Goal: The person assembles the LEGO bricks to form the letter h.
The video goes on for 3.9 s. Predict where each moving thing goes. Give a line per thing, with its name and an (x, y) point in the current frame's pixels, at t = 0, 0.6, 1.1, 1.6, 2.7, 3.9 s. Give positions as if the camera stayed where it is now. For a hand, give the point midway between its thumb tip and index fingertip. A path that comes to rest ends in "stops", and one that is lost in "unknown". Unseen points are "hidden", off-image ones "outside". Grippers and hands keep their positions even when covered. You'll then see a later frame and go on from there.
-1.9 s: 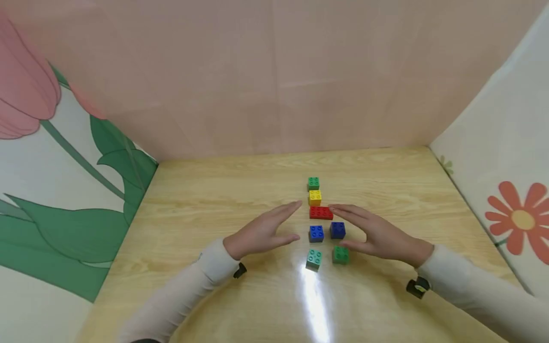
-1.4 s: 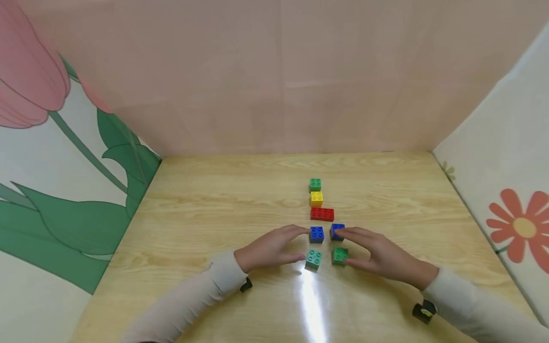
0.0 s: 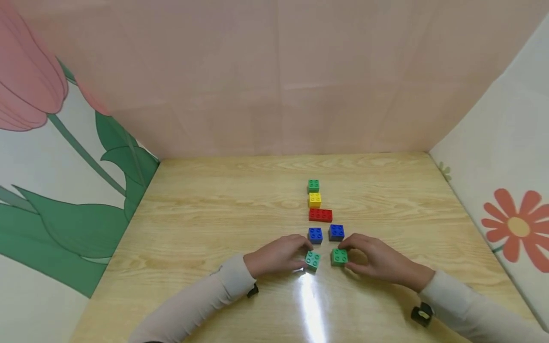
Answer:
green square LEGO brick: (339, 257) (334, 255) (324, 252) (312, 248) (309, 250) (308, 251)
right hand: (352, 258) (347, 255) (338, 252) (325, 248) (321, 251) (320, 252)

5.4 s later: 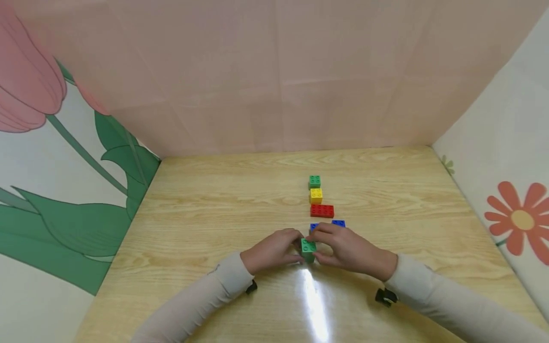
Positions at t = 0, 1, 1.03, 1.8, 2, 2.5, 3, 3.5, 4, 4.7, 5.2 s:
right hand: (320, 251) (320, 252) (320, 252) (320, 253) (320, 253) (320, 252) (320, 251) (319, 251) (320, 250) (319, 252) (326, 239)

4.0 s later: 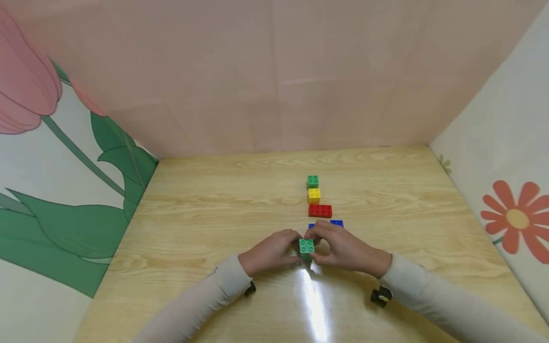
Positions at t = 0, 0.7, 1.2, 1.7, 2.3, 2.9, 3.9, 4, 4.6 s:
green square LEGO brick: (306, 257) (306, 257) (301, 249) (289, 239) (279, 233) (276, 231) stops
green square LEGO brick: (306, 247) (306, 247) (300, 238) (288, 227) (278, 222) (274, 221) stops
left hand: (314, 253) (313, 253) (308, 244) (296, 235) (286, 229) (283, 228) (284, 217) (286, 213) (316, 216)
right hand: (318, 250) (317, 253) (324, 239) (333, 230) (343, 228) (347, 228) stops

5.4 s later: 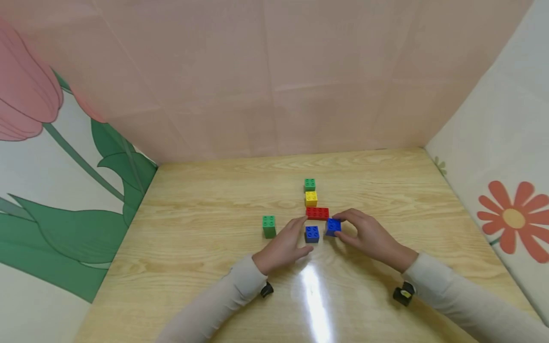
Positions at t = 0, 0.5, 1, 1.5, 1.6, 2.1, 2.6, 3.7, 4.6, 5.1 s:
blue square LEGO brick: (333, 227) (330, 227) (325, 225) (317, 225) (317, 225) (314, 230) stops
right hand: (344, 227) (341, 228) (336, 226) (328, 226) (327, 227) (324, 231) stops

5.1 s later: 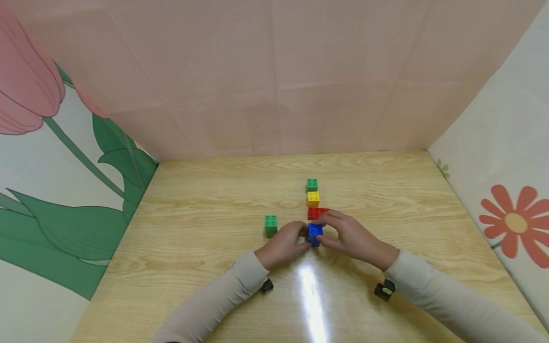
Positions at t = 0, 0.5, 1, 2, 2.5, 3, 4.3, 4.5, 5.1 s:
left hand: (320, 238) (320, 238) (320, 238) (320, 238) (321, 238) (320, 238) (324, 236) (324, 231) (299, 209)
right hand: (325, 233) (325, 233) (325, 234) (325, 233) (325, 234) (324, 234) (329, 222) (336, 214) (341, 208)

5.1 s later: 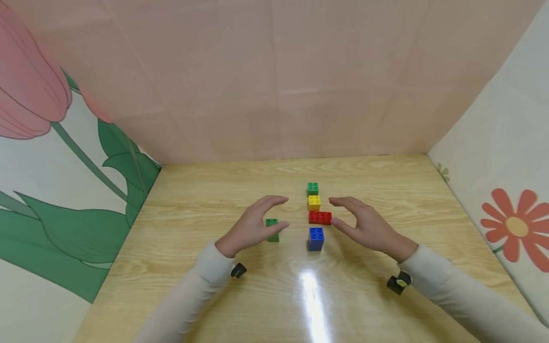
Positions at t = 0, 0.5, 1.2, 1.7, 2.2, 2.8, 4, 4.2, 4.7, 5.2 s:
green square LEGO brick: (273, 238) (273, 238) (273, 238) (274, 239) (276, 240) (278, 241) (284, 243) (286, 243) (290, 245) (294, 246)
green square LEGO brick: (272, 224) (272, 224) (272, 224) (273, 229) (274, 229) (277, 230) (283, 231) (285, 233) (289, 233) (293, 235)
red rectangular LEGO brick: (320, 217) (320, 217) (320, 217) (321, 219) (322, 220) (322, 219) (321, 216) (317, 217) (314, 222) (309, 227)
left hand: (299, 212) (280, 221) (280, 228) (280, 229) (282, 230) (286, 231) (292, 232) (293, 232) (297, 234) (302, 235)
right hand: (341, 211) (341, 211) (338, 215) (337, 217) (338, 220) (339, 219) (336, 217) (334, 219) (330, 223) (325, 228)

